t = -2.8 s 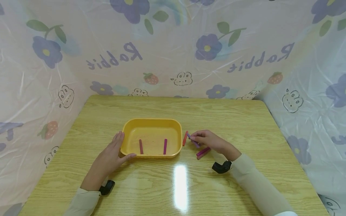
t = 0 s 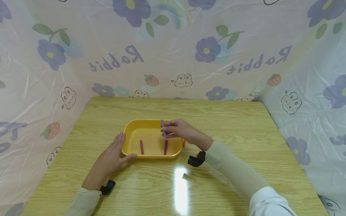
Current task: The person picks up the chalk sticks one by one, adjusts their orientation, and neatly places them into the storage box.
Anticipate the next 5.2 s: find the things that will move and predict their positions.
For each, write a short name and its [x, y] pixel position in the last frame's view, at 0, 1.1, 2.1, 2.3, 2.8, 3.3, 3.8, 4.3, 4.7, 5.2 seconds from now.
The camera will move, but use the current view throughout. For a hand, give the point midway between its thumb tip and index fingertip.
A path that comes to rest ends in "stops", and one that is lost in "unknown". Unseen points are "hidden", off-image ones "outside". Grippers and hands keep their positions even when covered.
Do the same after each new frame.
light purple chalk stick: [164, 130] [156, 137] [155, 140] [155, 140] [155, 140] [154, 141] [154, 141] [148, 144] stops
right hand: [163, 129] [155, 136] [154, 139] [154, 140] [153, 141] [152, 141] [152, 141] [153, 141] [152, 139] [153, 134]

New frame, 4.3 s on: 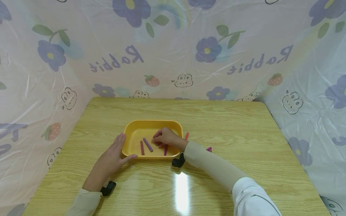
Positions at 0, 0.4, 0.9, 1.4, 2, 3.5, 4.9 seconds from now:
magenta chalk stick: [209, 149] [209, 149] [209, 149] [209, 149] [209, 149] [205, 154] [203, 156]
right hand: [153, 141] [153, 140] [154, 134] [164, 129] [188, 131] [205, 157] [204, 159]

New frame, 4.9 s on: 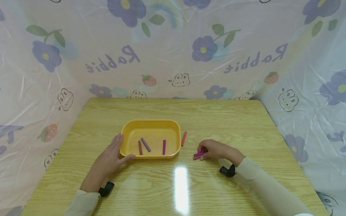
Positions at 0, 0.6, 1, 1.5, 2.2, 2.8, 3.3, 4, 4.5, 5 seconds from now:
magenta chalk stick: [201, 154] [201, 154] [200, 152] [201, 146] [199, 140] [194, 135] [189, 132] [180, 126] [172, 127] [164, 128]
right hand: [202, 157] [201, 157] [201, 155] [201, 150] [199, 142] [193, 135] [188, 131] [178, 126] [170, 126] [163, 128]

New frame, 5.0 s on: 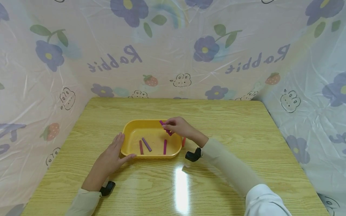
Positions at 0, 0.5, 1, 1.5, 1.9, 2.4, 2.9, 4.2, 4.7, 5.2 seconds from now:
magenta chalk stick: [165, 128] [160, 129] [159, 131] [157, 134] [156, 134] [156, 135] [155, 138] stops
right hand: [164, 127] [158, 129] [157, 131] [155, 135] [154, 136] [154, 137] [154, 138] [153, 136] [153, 136] [155, 127]

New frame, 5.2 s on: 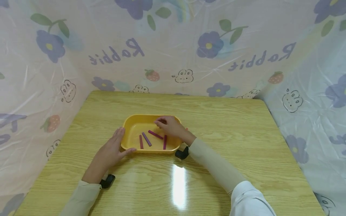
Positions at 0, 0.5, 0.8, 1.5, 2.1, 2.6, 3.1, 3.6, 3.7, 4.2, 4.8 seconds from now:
reddish-brown chalk stick: hidden [201, 152] [201, 152] [201, 152] [200, 153] [200, 153] [199, 152] [198, 147] [198, 146] [197, 141] [198, 136]
right hand: [156, 123] [188, 130] [196, 142] [202, 151] [201, 153] [202, 155] [201, 154] [200, 149] [199, 147] [199, 143] [199, 136]

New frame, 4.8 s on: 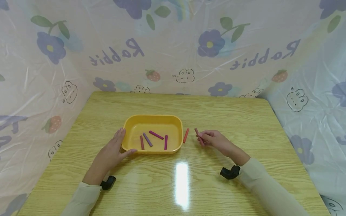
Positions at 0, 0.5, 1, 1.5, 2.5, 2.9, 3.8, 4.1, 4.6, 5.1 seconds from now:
reddish-brown chalk stick: [199, 137] [195, 132] [185, 127] [179, 121] [168, 118] [165, 120] [161, 125] [160, 125] [159, 125] [158, 127]
right hand: [201, 136] [195, 132] [186, 127] [179, 122] [168, 118] [165, 121] [161, 126] [159, 126] [159, 127] [157, 128]

